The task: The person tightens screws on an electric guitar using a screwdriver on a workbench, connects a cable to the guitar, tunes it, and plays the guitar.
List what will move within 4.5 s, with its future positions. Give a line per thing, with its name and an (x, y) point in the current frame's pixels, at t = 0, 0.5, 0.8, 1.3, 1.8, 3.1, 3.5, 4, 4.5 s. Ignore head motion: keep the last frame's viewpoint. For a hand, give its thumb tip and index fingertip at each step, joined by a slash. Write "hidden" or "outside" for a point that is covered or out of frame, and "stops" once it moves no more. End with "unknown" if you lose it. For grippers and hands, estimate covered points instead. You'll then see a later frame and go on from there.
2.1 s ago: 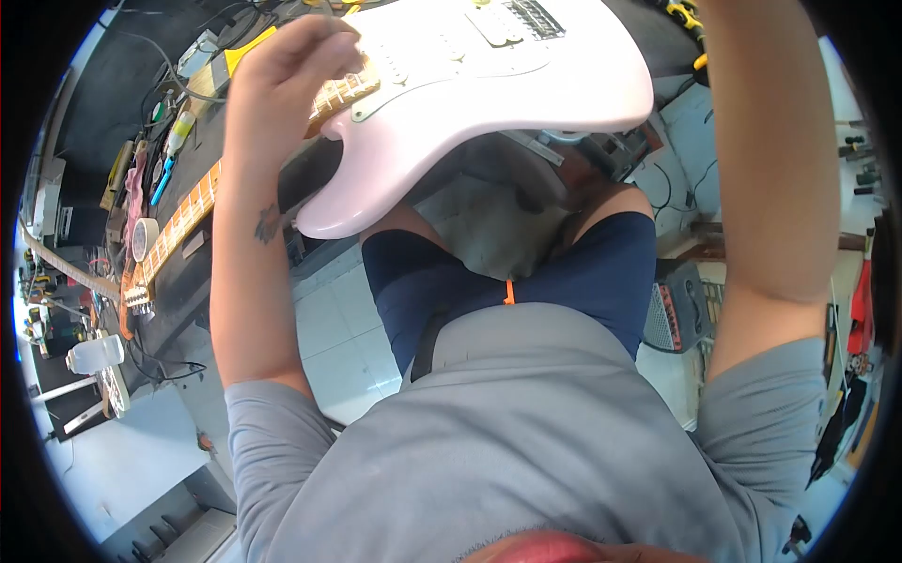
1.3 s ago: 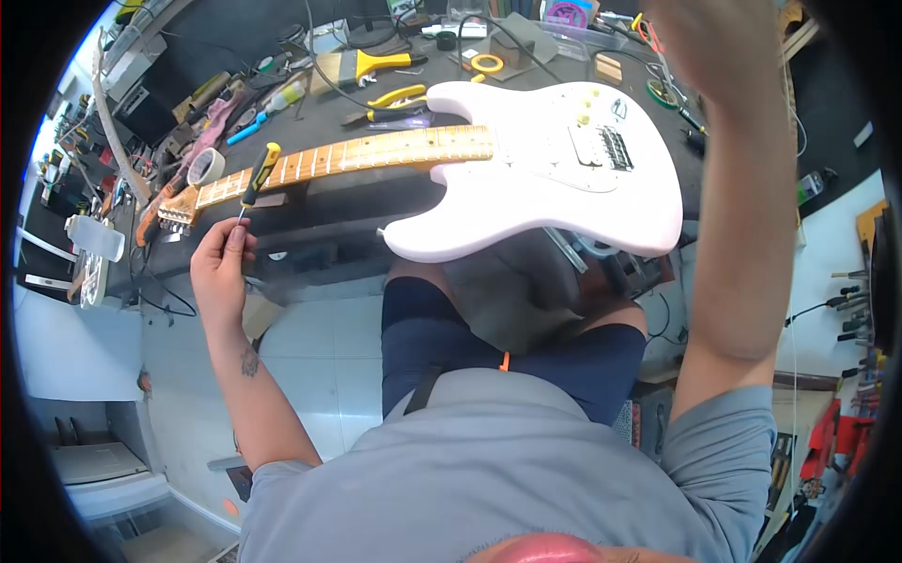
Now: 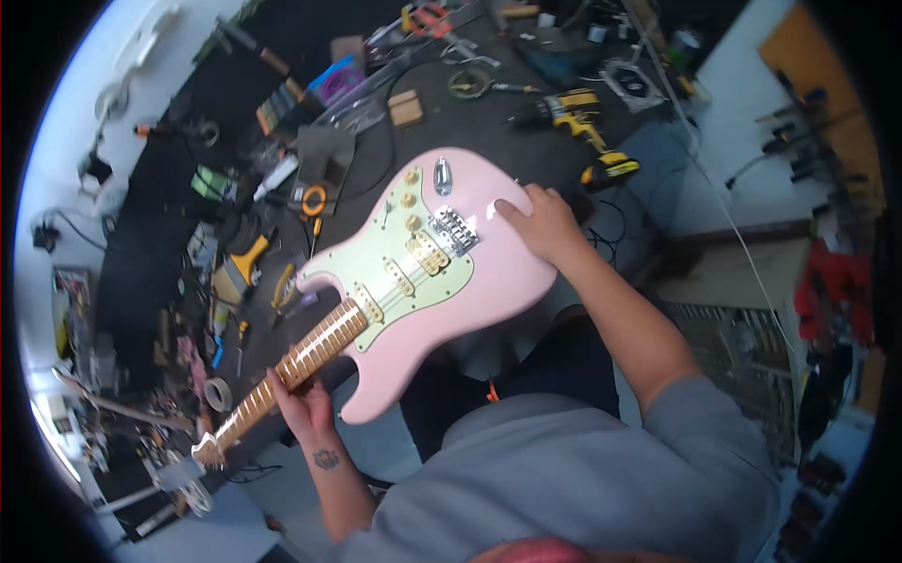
pink electric guitar: (395, 286) (454, 346) (573, 422) (686, 534) hidden hidden hidden outside outside
left hand: (268, 373)/(279, 358) outside/(191, 509) unknown
right hand: (505, 205)/(529, 198) (594, 336)/(601, 342) (629, 467)/(606, 457) (661, 556)/(642, 542) outside outside outside outside outside

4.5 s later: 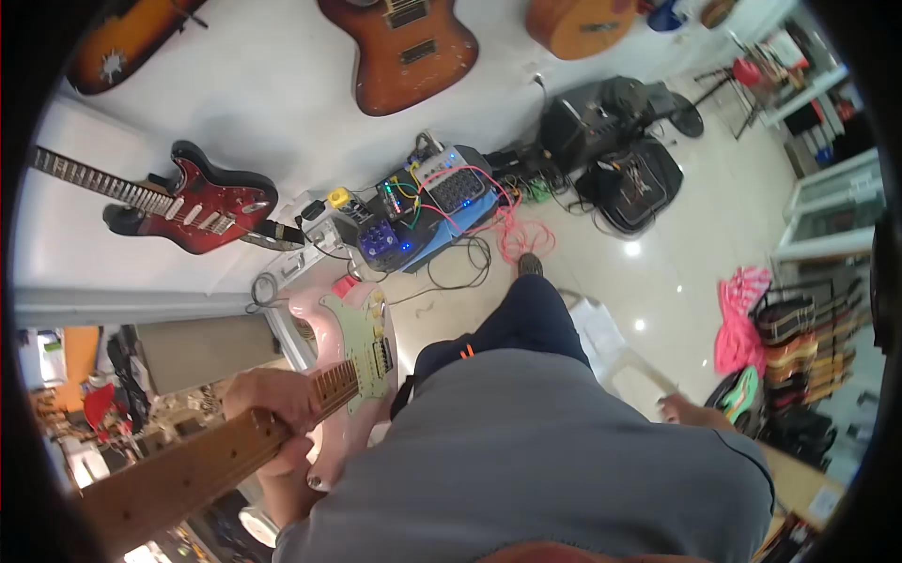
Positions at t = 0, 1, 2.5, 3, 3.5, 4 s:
pink electric guitar: (350, 373) (458, 374) (451, 392) (454, 390) (500, 353) (615, 300)
pink instrument cable: (521, 236) (506, 239) (517, 257) (528, 257) stops
left hand: (311, 440)/(289, 417) (444, 478)/(421, 464) (422, 480)/(400, 484) (425, 480)/(404, 486) (478, 459)/(461, 465) (547, 319)/(546, 318)
right hand: (657, 404)/(658, 404) (424, 193)/(418, 194) (464, 316)/(456, 313) (475, 306)/(475, 298) (510, 272)/(500, 276) (676, 274)/(681, 272)

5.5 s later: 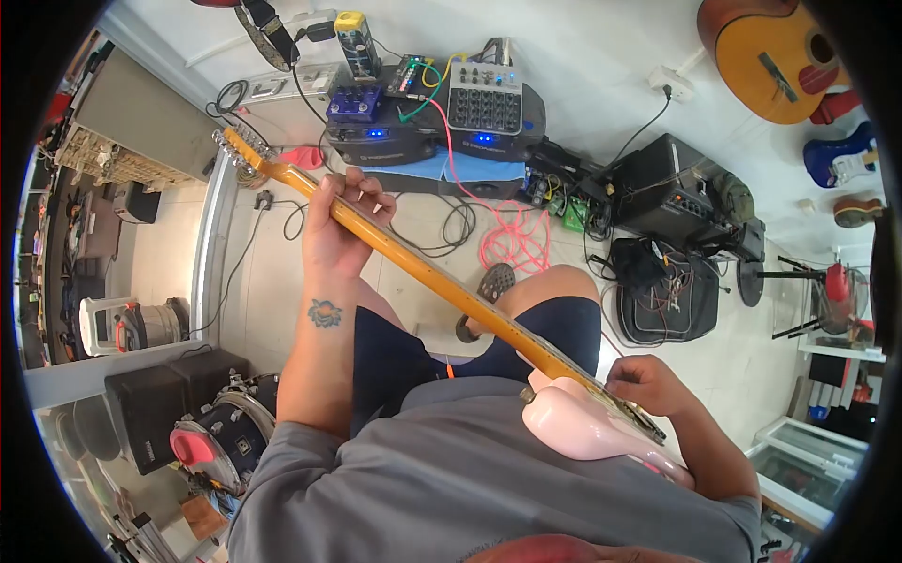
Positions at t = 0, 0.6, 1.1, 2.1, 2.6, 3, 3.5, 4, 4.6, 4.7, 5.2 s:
pink electric guitar: (585, 401) (589, 402) (588, 405) (587, 402) (588, 396) (589, 395) (600, 373) (598, 371) stops
left hand: (324, 177)/(336, 191) (277, 187)/(324, 196) (280, 199)/(318, 211) (284, 183)/(326, 203) (292, 173)/(343, 183) (395, 94)/(394, 85) (405, 95)/(402, 93) (398, 100)/(396, 84) stops
right hand: (610, 387)/(613, 388) (615, 377)/(621, 387) (621, 376)/(621, 393) (611, 378)/(609, 370) (606, 387)/(605, 380) (615, 377)/(613, 375) (625, 359)/(624, 358) unknown

